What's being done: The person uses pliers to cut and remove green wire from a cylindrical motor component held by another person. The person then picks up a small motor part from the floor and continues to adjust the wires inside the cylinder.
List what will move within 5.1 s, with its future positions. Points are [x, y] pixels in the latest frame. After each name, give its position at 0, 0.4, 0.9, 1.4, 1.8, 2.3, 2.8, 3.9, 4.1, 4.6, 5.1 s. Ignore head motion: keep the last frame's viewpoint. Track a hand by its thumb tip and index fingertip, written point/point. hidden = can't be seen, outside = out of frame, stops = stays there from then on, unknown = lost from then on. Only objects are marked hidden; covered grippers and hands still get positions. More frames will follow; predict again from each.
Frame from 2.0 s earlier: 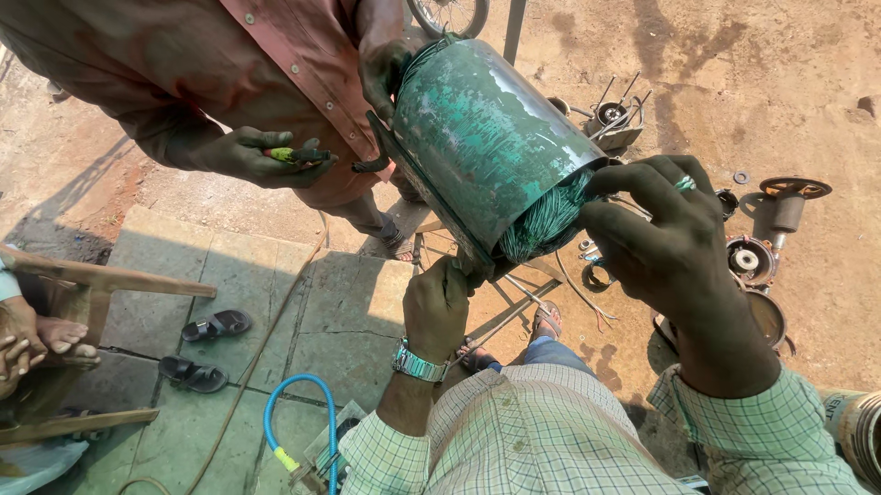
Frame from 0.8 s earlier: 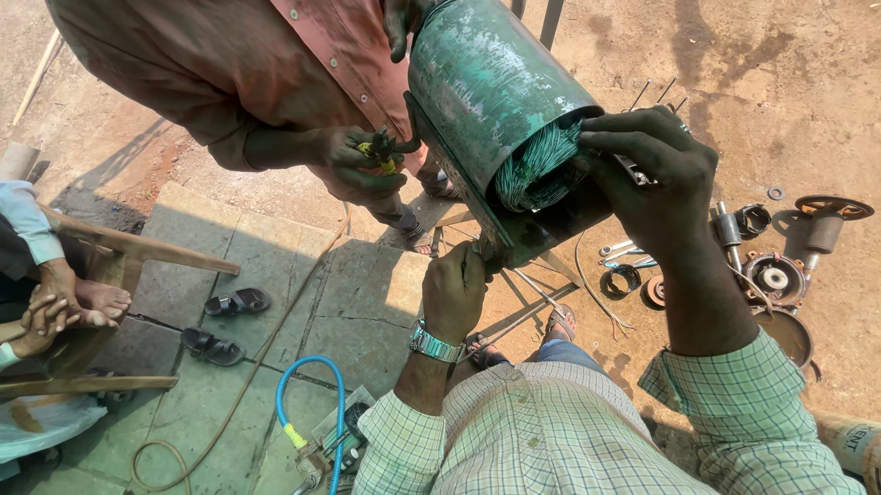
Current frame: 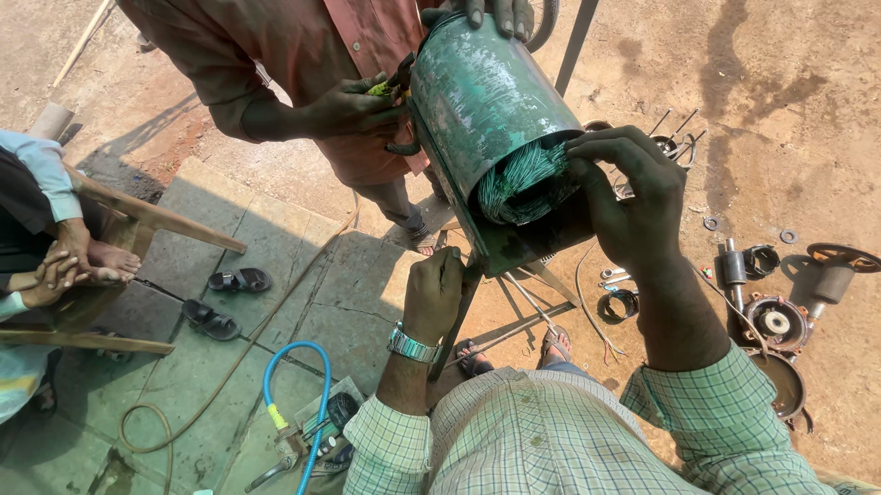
left hand: [460, 253]/[461, 275] [450, 248]/[460, 272] [441, 251]/[453, 274] [442, 254]/[455, 279] [447, 253]/[457, 274] [446, 251]/[457, 272] [445, 249]/[456, 272] [443, 249]/[454, 270] stops
right hand: [571, 160]/[573, 149] [562, 170]/[562, 157] [545, 177]/[556, 165] [592, 205]/[588, 192] [551, 192]/[561, 176] [542, 190]/[549, 177] [560, 183]/[573, 178] [544, 203]/[550, 184] [542, 194]/[549, 179] [535, 196]/[540, 174] [534, 185]/[545, 176]

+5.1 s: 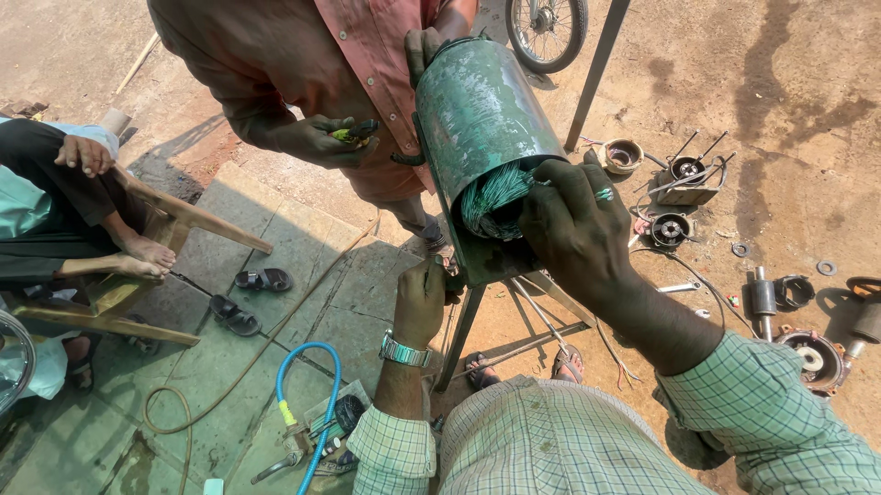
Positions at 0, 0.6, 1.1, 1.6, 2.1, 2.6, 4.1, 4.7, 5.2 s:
right hand: [525, 202]/[534, 193] [525, 199]/[539, 201] [529, 203]/[539, 208] [565, 184]/[573, 182] [557, 223]/[569, 212] [532, 202]/[538, 197] [538, 197]/[544, 184] [534, 210]/[538, 189] [552, 196]/[562, 191]

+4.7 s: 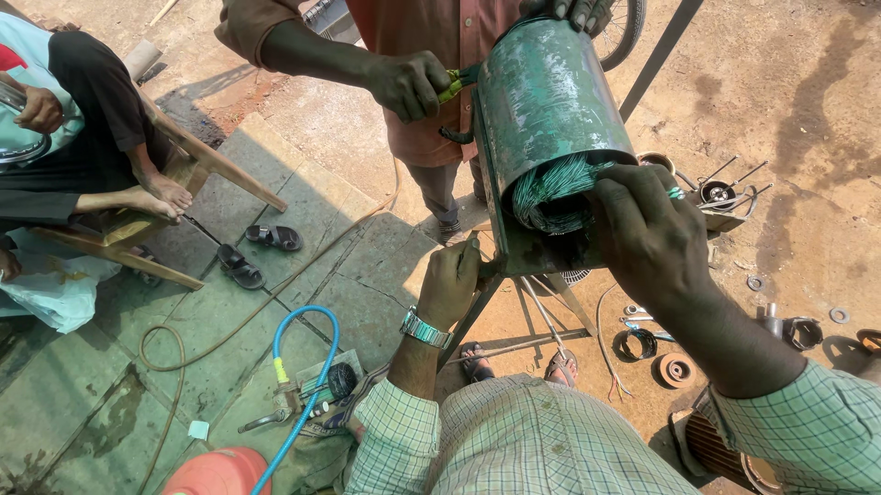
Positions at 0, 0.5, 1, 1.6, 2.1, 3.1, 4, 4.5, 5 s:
left hand: [477, 241]/[481, 271] [480, 241]/[480, 267] [479, 239]/[483, 269] [479, 241]/[483, 267] [480, 242]/[483, 264] [480, 248]/[483, 274] [500, 252]/[504, 277] [480, 245]/[482, 266] [484, 239]/[486, 260]
right hand: [584, 206]/[594, 186] [608, 195]/[621, 191] [600, 193]/[608, 180] [589, 192]/[592, 177] [604, 197]/[609, 178] [586, 269]/[591, 223] [632, 208]/[661, 164] [597, 200]/[630, 125] [601, 191]/[620, 118]

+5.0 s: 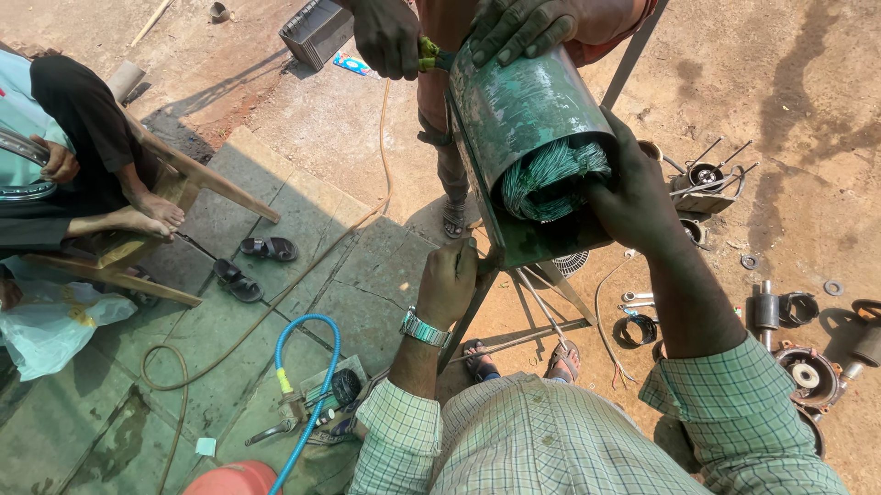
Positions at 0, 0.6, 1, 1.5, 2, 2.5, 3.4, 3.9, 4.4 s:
left hand: [473, 239]/[476, 260] [540, 194]/[493, 130] [525, 196]/[500, 136] [524, 195]/[499, 138] [541, 208]/[517, 156] [632, 200]/[655, 177] [613, 137]/[639, 83] [625, 162]/[653, 117] [630, 149]/[652, 96]
right hand: [587, 182]/[601, 107] [591, 182]/[596, 109] [597, 179]/[598, 109] [596, 178]/[595, 108] [590, 176]/[593, 106] [592, 168]/[593, 115] [572, 178]/[584, 125] stops

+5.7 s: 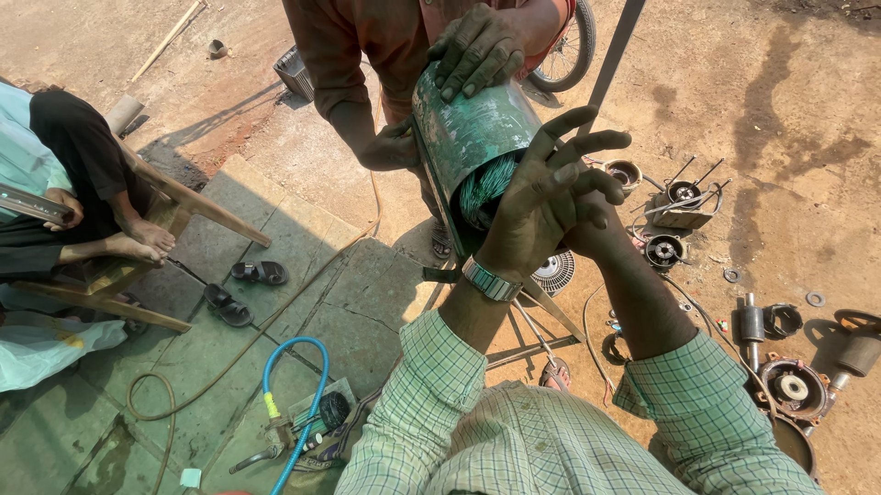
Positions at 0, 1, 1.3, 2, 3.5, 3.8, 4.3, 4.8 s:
green cylindrical motor stator with wire windings: [478, 140] [486, 133] [482, 133] [483, 136] [477, 136] [481, 135] [494, 128] [484, 127]
left hand: [568, 165]/[585, 110] [562, 174]/[580, 140] [570, 152]/[598, 100] [548, 176]/[569, 115] [562, 145]/[578, 95] [555, 140]/[573, 90] [567, 152]/[592, 102] [547, 106]/[584, 59]
right hand: [536, 203]/[541, 166] [543, 190]/[544, 168] [541, 198]/[545, 156] [538, 195]/[548, 149] [535, 196]/[538, 150] [537, 195]/[544, 145] [568, 155]/[557, 134] [541, 185]/[551, 144]

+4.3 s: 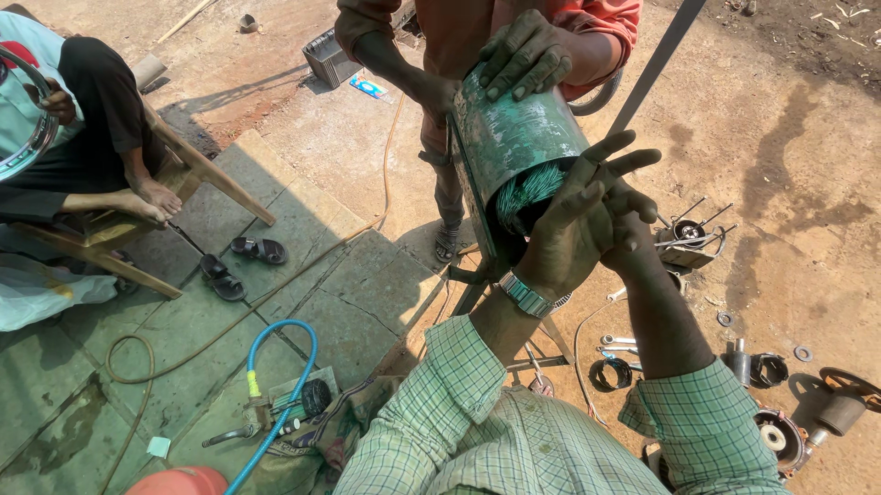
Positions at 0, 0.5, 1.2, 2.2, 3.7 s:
green cylindrical motor stator with wire windings: [520, 146] [511, 144] [518, 144] [511, 152] [504, 155]
left hand: [593, 182]/[622, 136] [580, 134]/[622, 93] [569, 174]/[608, 134] [590, 198]/[606, 149] [530, 189]/[575, 148]
right hand: [589, 183]/[579, 160] [557, 208]/[573, 170] [565, 215]/[580, 168] [561, 223]/[566, 177] [540, 235]/[559, 166]

